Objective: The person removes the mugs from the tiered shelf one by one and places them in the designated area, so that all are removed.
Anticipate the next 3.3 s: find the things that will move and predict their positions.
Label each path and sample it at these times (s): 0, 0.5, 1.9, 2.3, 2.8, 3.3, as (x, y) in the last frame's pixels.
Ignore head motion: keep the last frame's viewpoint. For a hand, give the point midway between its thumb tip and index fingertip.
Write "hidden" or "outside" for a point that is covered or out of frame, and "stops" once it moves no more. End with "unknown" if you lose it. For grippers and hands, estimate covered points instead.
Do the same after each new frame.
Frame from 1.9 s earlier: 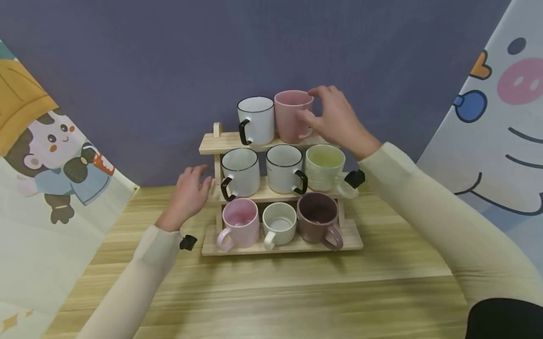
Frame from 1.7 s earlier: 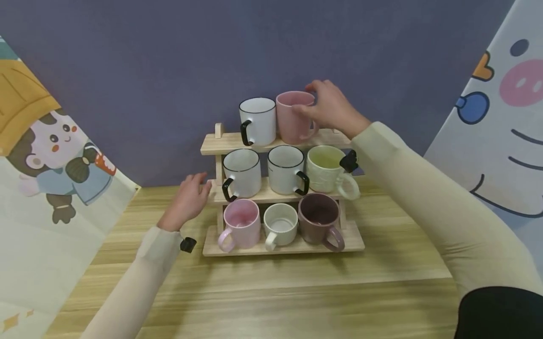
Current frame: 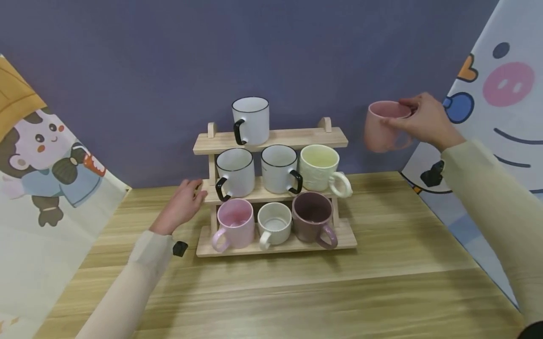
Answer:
dusty pink mug: (386, 126) (362, 167) (348, 172) stops
left hand: (203, 186) (203, 186) (204, 186) (203, 185) (231, 113) (255, 113)
right hand: (397, 109) (370, 157) (356, 166) (348, 176) stops

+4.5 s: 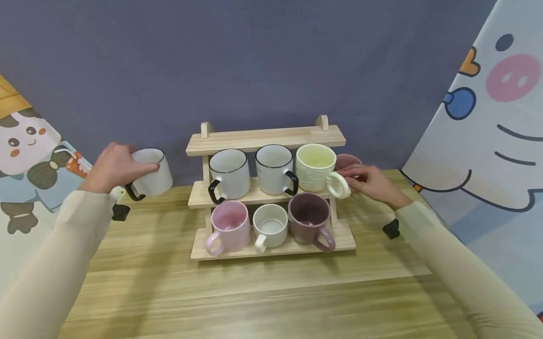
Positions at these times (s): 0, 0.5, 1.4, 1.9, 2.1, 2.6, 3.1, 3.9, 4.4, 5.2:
white mug with black rim and handle: (151, 172) (174, 189) stops
white mug with black rim and handle: (230, 173) (230, 173) (230, 173) (230, 173) (230, 173) (230, 174) (205, 168) (160, 195) (174, 211) (176, 215)
left hand: (148, 164) (175, 184) (178, 165) (208, 159) (221, 160) (230, 162) (204, 157) (157, 185) (173, 203) (175, 206)

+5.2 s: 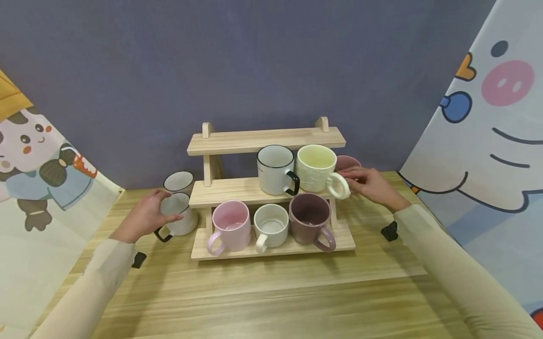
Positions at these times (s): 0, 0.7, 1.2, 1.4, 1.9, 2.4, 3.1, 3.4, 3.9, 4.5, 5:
white mug with black rim and handle: (276, 169) (276, 169) (276, 169) (276, 169) (276, 170) (269, 165) (187, 172) (155, 204) (161, 240) (170, 251) (169, 250)
left hand: (175, 206) (177, 200) (203, 175) (230, 167) (281, 161) (272, 160) (183, 157) (154, 193) (160, 231) (170, 245) (169, 244)

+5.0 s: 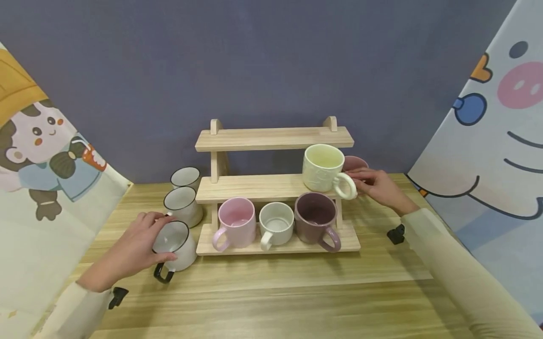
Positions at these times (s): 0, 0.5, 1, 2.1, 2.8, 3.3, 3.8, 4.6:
white mug with black rim and handle: (176, 245) (172, 238) (172, 234) (179, 240) stops
pale green embossed mug: (323, 168) (323, 168) (323, 168) (323, 168) (357, 168) (385, 197) (366, 202) (363, 196)
left hand: (176, 239) (165, 234) (167, 229) (206, 197) stops
right hand: (352, 179) (352, 179) (352, 179) (347, 152) (359, 155) (385, 192) (367, 195) (365, 189)

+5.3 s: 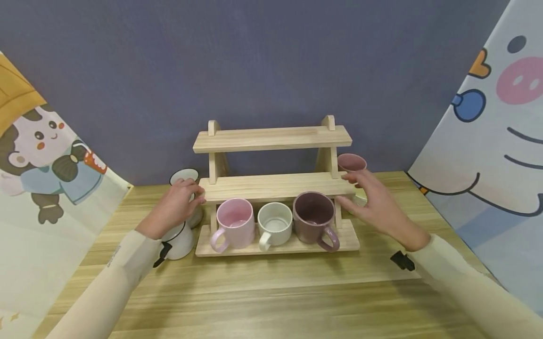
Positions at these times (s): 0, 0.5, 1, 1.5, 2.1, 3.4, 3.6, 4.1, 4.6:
dark mauve mug: (314, 218) (313, 217) (324, 220) (386, 225) (381, 224) (380, 219) stops
left hand: (204, 198) (204, 199) (205, 199) (204, 200) (205, 198) (227, 200) (230, 204) (240, 216) (232, 218)
right hand: (344, 189) (311, 210) (323, 214) (386, 221) (384, 218) (381, 209) (375, 200) (351, 190) (351, 191)

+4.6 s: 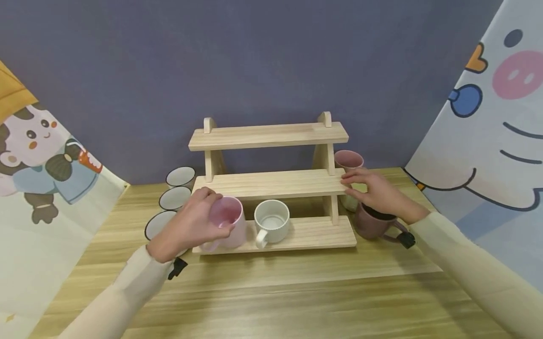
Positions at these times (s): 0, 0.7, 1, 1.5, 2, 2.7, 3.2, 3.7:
light pink mug: (226, 222) (160, 265) stops
small cream mug: (271, 220) (271, 220) (271, 220) (271, 220) (270, 220) (270, 221) (270, 220) (298, 236)
left hand: (228, 216) (157, 262) (153, 265) (154, 264) (161, 248) (193, 203) (198, 198) (198, 199)
right hand: (347, 188) (347, 188) (345, 187) (285, 210) (266, 217) (266, 217) (266, 217) (298, 232)

